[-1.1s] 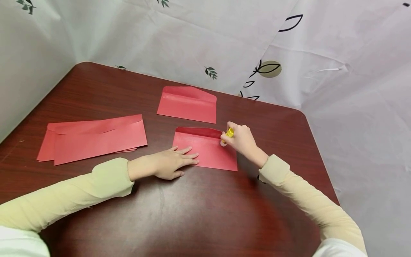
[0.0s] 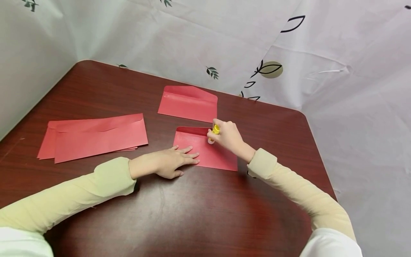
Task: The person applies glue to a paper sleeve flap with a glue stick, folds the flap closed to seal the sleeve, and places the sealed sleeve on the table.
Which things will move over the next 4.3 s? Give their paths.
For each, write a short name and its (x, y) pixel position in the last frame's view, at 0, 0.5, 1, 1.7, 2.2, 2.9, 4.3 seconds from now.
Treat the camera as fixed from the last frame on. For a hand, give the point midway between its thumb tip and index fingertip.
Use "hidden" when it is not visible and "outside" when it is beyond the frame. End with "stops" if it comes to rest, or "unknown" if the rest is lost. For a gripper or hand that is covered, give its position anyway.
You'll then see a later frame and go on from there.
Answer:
yellow glue stick: (215, 133) (205, 131) (194, 129) (181, 127) (177, 127) (193, 128) (210, 115)
right hand: (209, 131) (199, 129) (186, 127) (174, 125) (171, 126) (186, 126) (206, 114)

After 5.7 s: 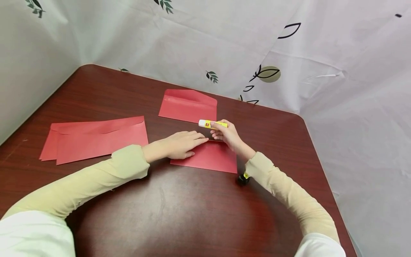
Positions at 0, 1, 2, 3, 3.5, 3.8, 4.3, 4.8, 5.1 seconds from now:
yellow glue stick: (213, 125) (212, 135) (211, 136) (211, 135) (213, 135) (214, 136) (224, 137) (228, 137) (229, 137)
right hand: (210, 123) (206, 134) (205, 136) (206, 138) (207, 137) (208, 136) (218, 137) (223, 138) (225, 138)

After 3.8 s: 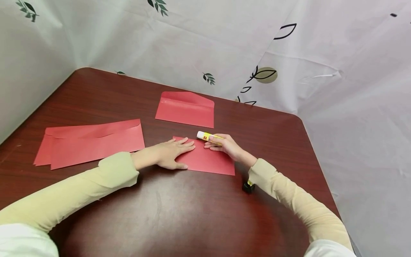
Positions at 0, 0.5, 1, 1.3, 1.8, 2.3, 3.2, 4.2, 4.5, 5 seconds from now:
yellow glue stick: (211, 138) (221, 139) (225, 139) (226, 139) (227, 139) (232, 138) (237, 144) (248, 160) stops
red paper envelope: (203, 156) (202, 156) (202, 156) (202, 156) (203, 155) (202, 155) (195, 147) (112, 133) (105, 138) (104, 142)
left hand: (188, 158) (184, 156) (176, 154) (175, 154) (176, 152) (174, 147) (163, 138) (67, 116) (55, 123) (51, 127)
right hand: (205, 139) (216, 139) (221, 140) (222, 140) (224, 139) (228, 139) (234, 145) (244, 163) stops

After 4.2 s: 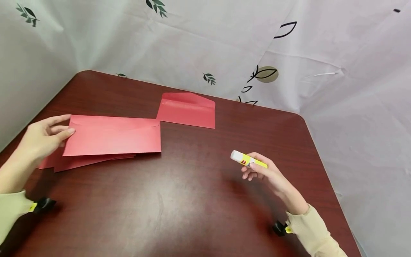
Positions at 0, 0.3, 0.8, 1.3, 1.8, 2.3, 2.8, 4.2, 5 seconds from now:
yellow glue stick: (249, 161) (250, 161) (250, 161) (246, 163) (244, 165) (243, 167) (242, 169) (240, 171) (238, 170)
red paper envelope: (113, 136) (106, 141) (106, 144) stops
red paper envelope: (186, 111) (186, 111) (186, 111) (186, 111) (186, 111) (186, 111) (187, 111) (197, 115) (203, 136)
left hand: (68, 120) (56, 127) (53, 130) (99, 116) (153, 108) (167, 109) (167, 111) (169, 106) (171, 129)
right hand: (245, 164) (245, 165) (245, 165) (243, 167) (240, 169) (239, 171) (237, 172) (235, 174) (234, 175)

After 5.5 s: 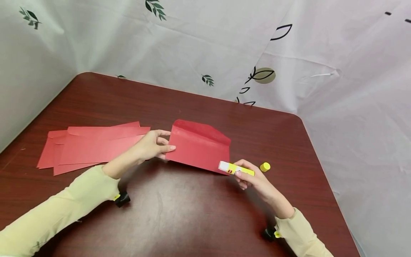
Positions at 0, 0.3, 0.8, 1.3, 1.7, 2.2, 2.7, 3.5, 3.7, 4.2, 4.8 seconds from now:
yellow glue stick: (236, 169) (238, 168) (238, 168) (238, 163) (234, 152) (238, 145) (238, 144) (228, 142) (224, 141) (214, 140) (199, 136)
red paper envelope: (200, 148) (202, 153) (203, 156) stops
left hand: (170, 142) (170, 147) (170, 155) (181, 168) (189, 180) unknown
right hand: (232, 173) (233, 172) (234, 172) (233, 165) (228, 153) (234, 144) (233, 144) (221, 143) (217, 142) (208, 141) (192, 138)

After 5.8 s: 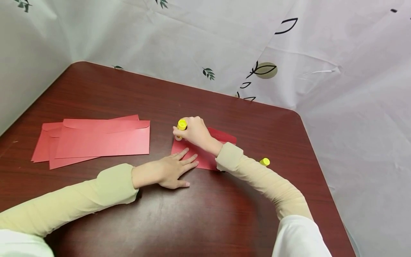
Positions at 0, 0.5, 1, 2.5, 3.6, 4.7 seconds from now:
yellow glue stick: (181, 128) (182, 130) (187, 131) (224, 139) (226, 131) (219, 118)
right hand: (174, 131) (175, 132) (180, 134) (216, 140) (223, 133) (215, 120)

